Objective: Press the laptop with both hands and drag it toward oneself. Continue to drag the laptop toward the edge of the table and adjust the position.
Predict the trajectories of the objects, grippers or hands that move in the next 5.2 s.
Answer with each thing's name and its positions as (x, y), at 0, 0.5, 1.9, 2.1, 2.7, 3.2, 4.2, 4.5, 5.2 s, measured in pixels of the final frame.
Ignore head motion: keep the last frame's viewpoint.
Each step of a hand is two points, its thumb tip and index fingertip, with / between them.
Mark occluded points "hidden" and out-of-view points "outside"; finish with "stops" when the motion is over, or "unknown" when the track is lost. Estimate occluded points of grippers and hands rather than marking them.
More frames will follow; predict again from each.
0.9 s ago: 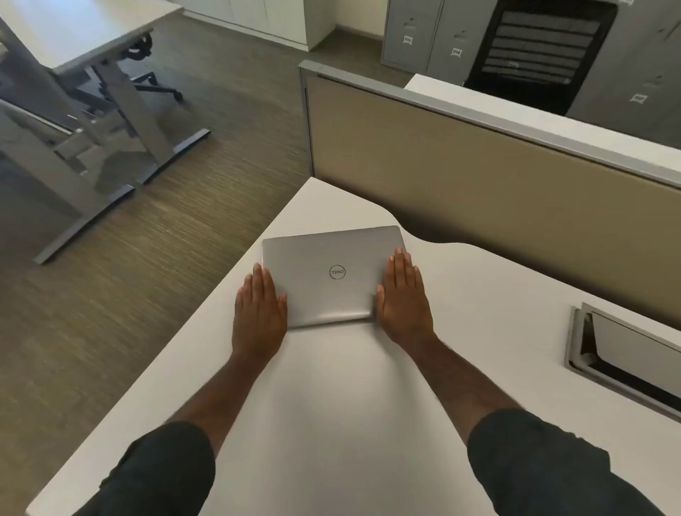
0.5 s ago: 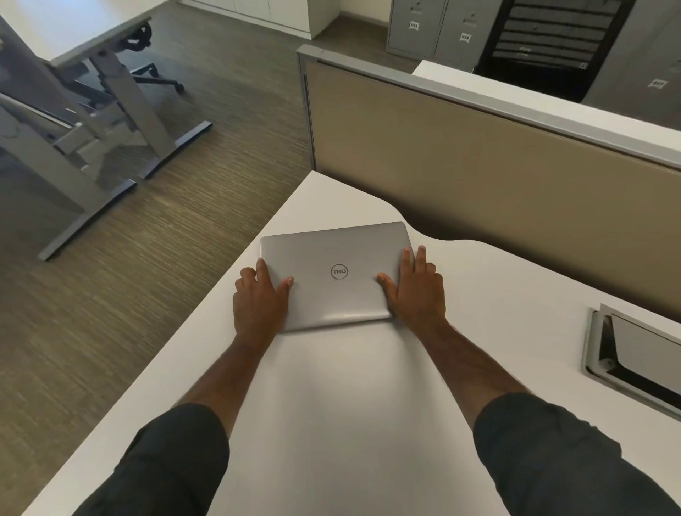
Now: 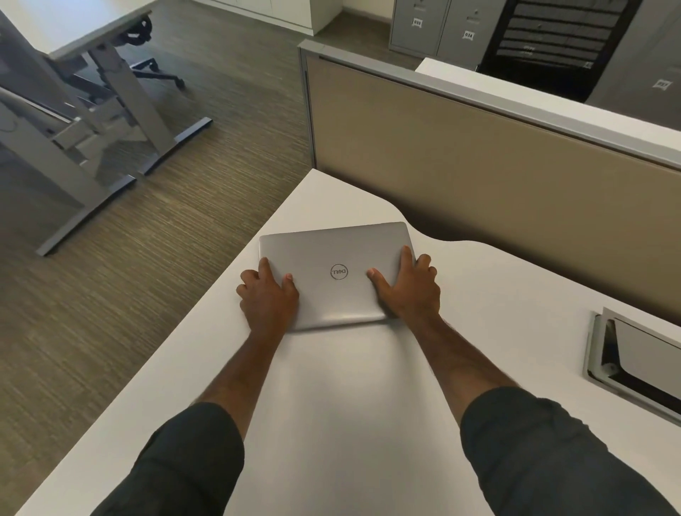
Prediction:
silver Dell laptop: (338, 275) (339, 277) (374, 409) (383, 435) outside outside outside stops
left hand: (288, 277)/(264, 264) (286, 278)/(262, 260) (297, 412)/(262, 373) (303, 438)/(268, 395) outside/(289, 465) outside outside outside outside
right hand: (373, 271)/(406, 254) (373, 272)/(409, 252) (425, 410)/(475, 371) (437, 439)/(489, 397) outside/(525, 483) outside outside outside outside

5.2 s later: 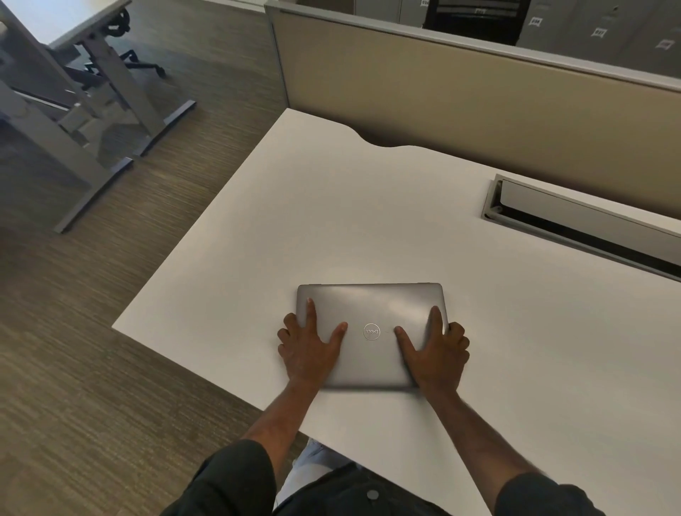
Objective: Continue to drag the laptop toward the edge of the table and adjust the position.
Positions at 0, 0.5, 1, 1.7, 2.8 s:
silver Dell laptop: (371, 334) (370, 334) (381, 332) (396, 326) (397, 329)
left hand: (342, 325)/(307, 303) (343, 324)/(307, 291) (357, 315)/(330, 273) (372, 306)/(353, 263) (368, 307)/(352, 268)
right hand: (398, 331)/(436, 316) (397, 329)/(438, 315) (413, 335)/(457, 332) (426, 334)/(473, 338) (427, 336)/(470, 341)

